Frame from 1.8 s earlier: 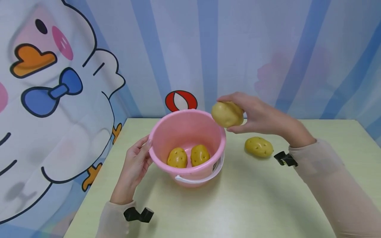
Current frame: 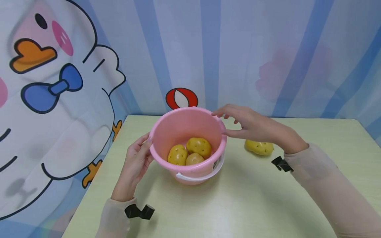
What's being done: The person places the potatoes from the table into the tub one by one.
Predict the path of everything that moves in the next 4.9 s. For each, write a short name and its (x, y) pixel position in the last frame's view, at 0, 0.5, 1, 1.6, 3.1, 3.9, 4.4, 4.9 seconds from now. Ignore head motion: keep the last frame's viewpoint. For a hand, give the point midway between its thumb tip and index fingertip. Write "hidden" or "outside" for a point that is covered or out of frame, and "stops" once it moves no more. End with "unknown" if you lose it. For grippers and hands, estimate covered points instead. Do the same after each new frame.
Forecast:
right hand: (215, 125) (225, 123) (233, 127) (240, 132) (244, 141) stops

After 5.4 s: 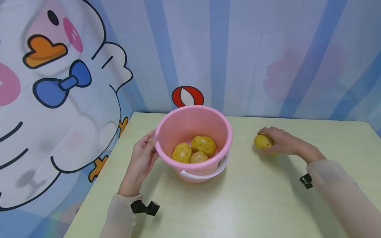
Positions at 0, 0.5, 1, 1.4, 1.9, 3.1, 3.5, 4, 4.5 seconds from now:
yellow spotted potato: (266, 142) (265, 139) (264, 138) (264, 134) (262, 128) (249, 116) (243, 114) (233, 115) (218, 115)
right hand: (254, 141) (253, 139) (251, 138) (251, 134) (249, 130) (238, 119) (232, 119) (223, 119) (210, 120)

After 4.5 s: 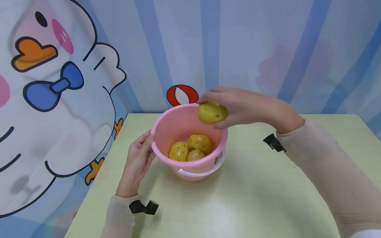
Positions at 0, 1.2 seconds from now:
yellow spotted potato: (213, 112) (189, 123)
right hand: (205, 117) (183, 122)

